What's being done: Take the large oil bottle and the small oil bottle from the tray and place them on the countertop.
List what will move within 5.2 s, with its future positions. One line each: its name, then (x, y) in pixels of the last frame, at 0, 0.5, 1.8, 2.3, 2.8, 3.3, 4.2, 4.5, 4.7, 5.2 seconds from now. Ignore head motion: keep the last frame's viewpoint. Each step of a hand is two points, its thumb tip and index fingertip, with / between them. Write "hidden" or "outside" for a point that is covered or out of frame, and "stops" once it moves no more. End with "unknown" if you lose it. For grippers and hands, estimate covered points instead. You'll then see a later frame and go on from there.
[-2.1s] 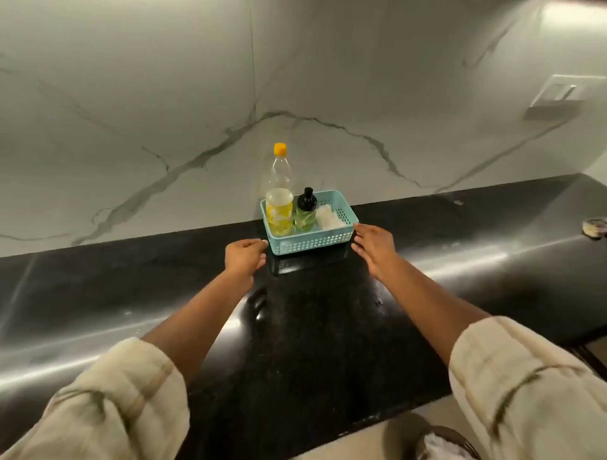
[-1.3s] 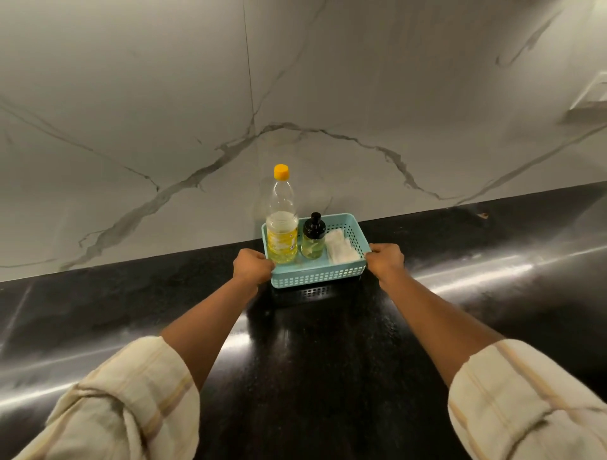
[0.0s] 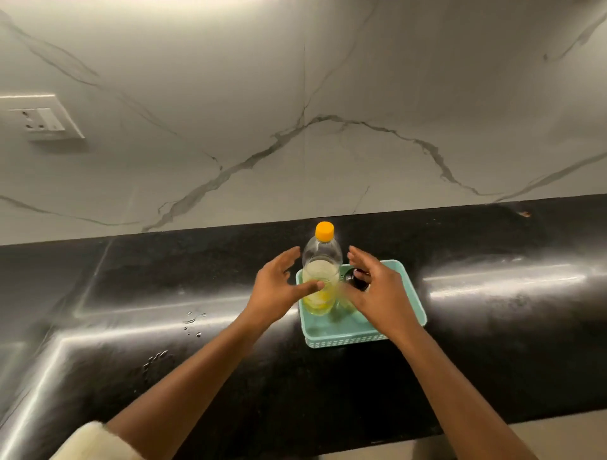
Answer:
large plastic oil bottle: (322, 272) (291, 245) (95, 334) stops
small glass oil bottle: (349, 296) (349, 296) (349, 296) (349, 296) (356, 292) (344, 261) (114, 162) (127, 175) (157, 235) (208, 337)
black bottle cap: (358, 278) (358, 278) (358, 278) (358, 278) (358, 279) (347, 245) (103, 102) (119, 122) (155, 193) (208, 322)
yellow bottle cap: (324, 230) (280, 187) (47, 298) (33, 301) stops
left hand: (324, 287)/(302, 249) (279, 262)/(264, 228) (62, 360)/(43, 313) (274, 315)/(272, 292) (352, 307)/(348, 291) (342, 277)/(341, 249) (99, 168)/(114, 140) (111, 183)/(123, 151) (151, 244)/(154, 210) (213, 354)/(210, 317)
right hand: (336, 286)/(347, 248) (275, 270)/(290, 215) (74, 358)/(97, 295) (356, 292)/(368, 275) (354, 309)/(360, 287) (340, 279)/(347, 248) (120, 170)/(130, 132) (134, 185)/(147, 144) (158, 247)/(171, 205) (210, 352)/(216, 317)

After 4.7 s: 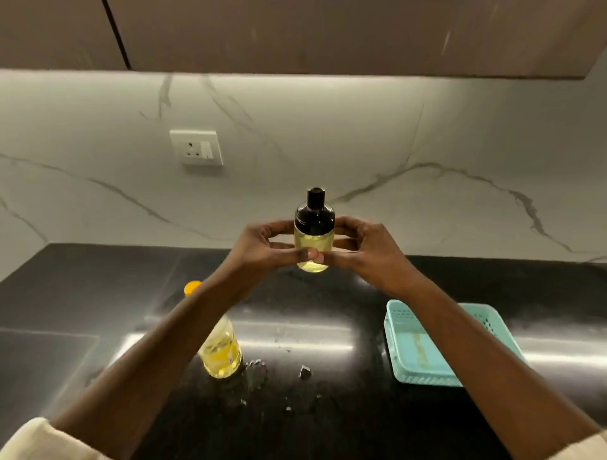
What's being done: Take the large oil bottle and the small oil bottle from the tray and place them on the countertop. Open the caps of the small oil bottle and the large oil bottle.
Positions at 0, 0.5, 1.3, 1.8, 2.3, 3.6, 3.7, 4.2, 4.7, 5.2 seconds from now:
small glass oil bottle: (314, 248) (315, 351) (320, 363) (314, 364) (317, 363) stops
black bottle cap: (315, 213) (315, 336) (323, 350) (316, 353) (322, 352) (356, 378) (355, 384) stops
left hand: (309, 255)/(310, 228) (319, 368)/(314, 332) (330, 380)/(314, 339) (338, 373)/(328, 358) (338, 374)/(327, 355) (340, 375)/(325, 352) (339, 378)/(323, 349) (253, 383)/(232, 357) (217, 308)/(199, 294) (215, 308)/(198, 289)
right hand: (317, 258)/(322, 225) (317, 366)/(320, 334) (322, 374)/(326, 324) (325, 361)/(327, 348) (329, 366)/(319, 337) (363, 396)/(361, 370) (361, 399)/(361, 377) (363, 380)/(363, 363) (165, 298)/(193, 289) (189, 288)/(190, 291)

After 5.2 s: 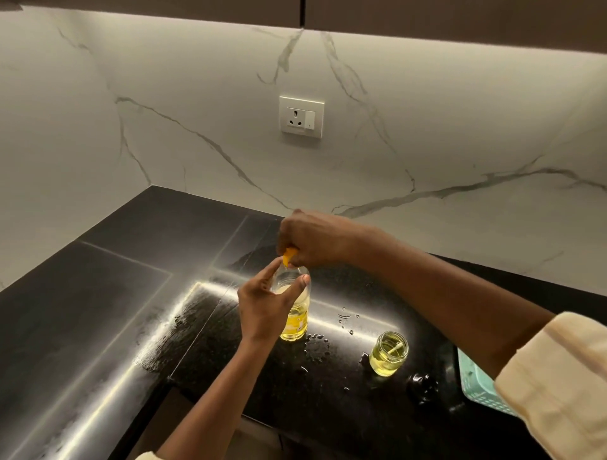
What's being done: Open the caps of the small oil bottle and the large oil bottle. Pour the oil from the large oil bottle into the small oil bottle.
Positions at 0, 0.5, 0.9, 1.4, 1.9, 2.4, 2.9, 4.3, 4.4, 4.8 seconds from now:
large plastic oil bottle: (293, 304) (292, 303) (291, 300) (288, 299) (287, 299) (292, 296) (306, 291) (300, 185) (301, 182) (302, 176)
small glass oil bottle: (388, 354) (388, 354) (388, 354) (388, 354) (388, 354) (389, 352) (399, 341) (416, 252) stops
yellow bottle cap: (289, 255) (289, 253) (303, 240) (368, 401) (373, 405) stops
left hand: (307, 277)/(295, 256) (307, 277)/(295, 255) (310, 280)/(295, 256) (314, 304)/(285, 266) (310, 303)/(281, 272) (316, 306)/(292, 265) (331, 307)/(324, 257) (314, 225)/(357, 161) (312, 223)/(358, 160) (311, 216)/(360, 159)
right hand: (291, 253)/(289, 256) (290, 256)/(282, 251) (306, 244)/(298, 234) (360, 412)/(363, 392) (368, 394)/(387, 370) (366, 357)/(399, 340) (378, 347)/(401, 333) (392, 258)/(416, 233) stops

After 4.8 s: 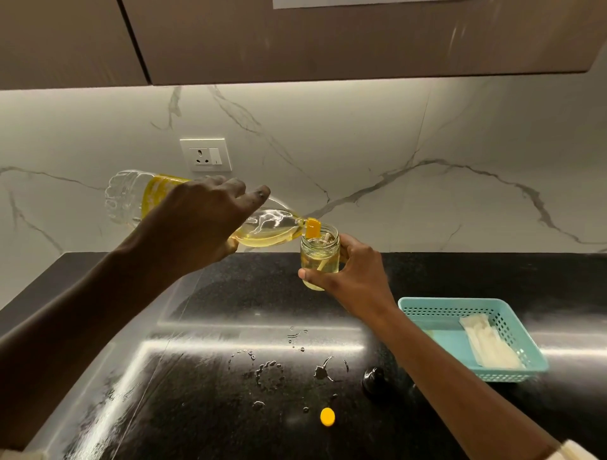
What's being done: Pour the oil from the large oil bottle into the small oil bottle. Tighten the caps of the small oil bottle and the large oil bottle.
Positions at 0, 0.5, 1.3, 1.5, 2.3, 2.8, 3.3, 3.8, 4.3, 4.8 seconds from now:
large plastic oil bottle: (209, 212) (207, 205) (206, 204) (206, 201) (213, 210) (254, 240) (253, 284) (235, 324) (237, 339) (239, 337)
small glass oil bottle: (320, 258) (319, 258) (319, 258) (318, 258) (316, 258) (320, 260) (322, 269) (336, 310) (334, 346) (333, 348)
left hand: (216, 250)/(247, 188) (216, 242)/(247, 181) (217, 238)/(251, 178) (216, 237)/(250, 178) (228, 246)/(252, 178) (258, 271)/(261, 202) (271, 294)/(265, 244) (252, 330)/(225, 296) (251, 348)/(227, 315) (258, 347)/(229, 308)
right hand: (300, 269)/(317, 241) (299, 271)/(317, 245) (299, 270)/(317, 242) (299, 270)/(317, 243) (296, 268)/(314, 242) (300, 274)/(317, 243) (303, 286)/(320, 256) (317, 331)/(334, 306) (319, 362)/(333, 337) (319, 371)/(336, 335)

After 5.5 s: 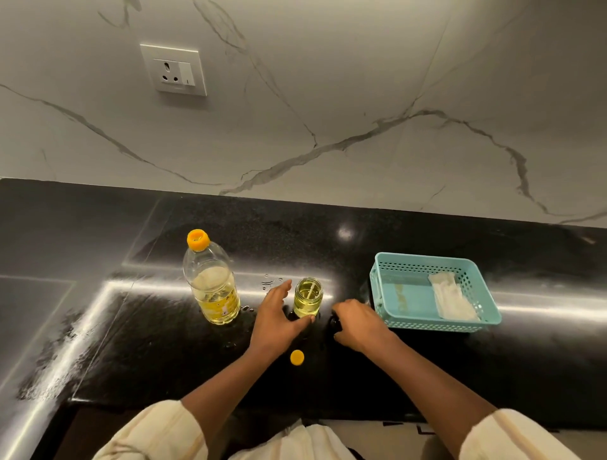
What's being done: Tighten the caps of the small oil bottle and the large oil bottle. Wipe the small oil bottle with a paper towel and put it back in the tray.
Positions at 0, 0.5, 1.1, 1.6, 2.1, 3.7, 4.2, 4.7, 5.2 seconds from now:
black bottle cap: (337, 322) (308, 286) (306, 292) (305, 289) (311, 289) stops
yellow bottle cap: (297, 358) (297, 358) (297, 358) (297, 358) (297, 358) (196, 239) (191, 241) stops
left hand: (315, 318)/(291, 281) (321, 313)/(310, 293) (321, 313)/(312, 297) (321, 314)/(315, 296) (236, 335)/(233, 319) (224, 257)/(216, 242) unknown
right hand: (341, 333)/(340, 320) (315, 301)/(300, 278) (316, 298)/(304, 286) (316, 300)/(313, 287) (291, 362)/(298, 342) (191, 234)/(190, 231) (297, 223)/(305, 227) (440, 293)/(451, 293) (447, 294)/(450, 294)

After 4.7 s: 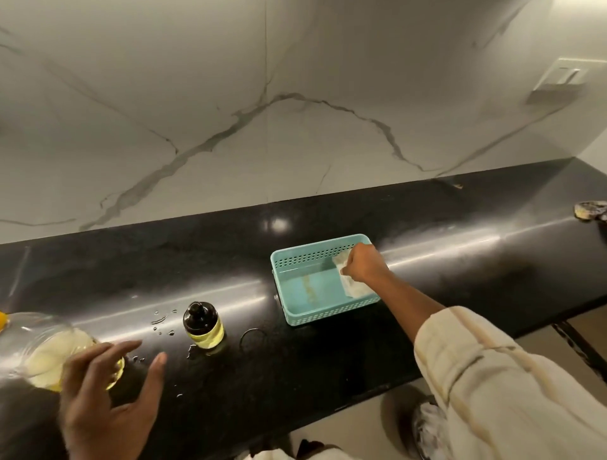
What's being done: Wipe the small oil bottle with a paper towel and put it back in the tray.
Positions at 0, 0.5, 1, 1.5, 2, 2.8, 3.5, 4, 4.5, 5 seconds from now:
small glass oil bottle: (206, 331) (206, 331) (205, 332) (206, 329) (188, 315) (164, 304) (169, 295) (177, 300) (180, 291) (164, 298)
black bottle cap: (199, 317) (199, 317) (199, 317) (203, 314) (183, 302) (155, 288) (148, 275) (158, 275) (171, 262) (150, 269)
white paper towel: (351, 277) (352, 276) (360, 242) (229, 313) (182, 276) (171, 281) (191, 320) (199, 340) (196, 344) (193, 300)
left hand: (160, 352)/(139, 339) (193, 363)/(177, 333) (219, 340)/(195, 310) (226, 338)/(207, 317) (208, 323)/(205, 316) (189, 317)/(183, 309) (187, 313)/(174, 284) (194, 315)/(183, 282) (193, 308)/(185, 273) (182, 314)/(173, 276)
right hand: (342, 274)/(352, 270) (349, 272)/(351, 271) (363, 231)/(366, 234) (237, 305)/(235, 288) (189, 300)/(185, 273) (161, 321)/(177, 270) (213, 282)/(183, 272) (229, 281)/(177, 297) (227, 283)/(171, 304) (224, 271)/(205, 259)

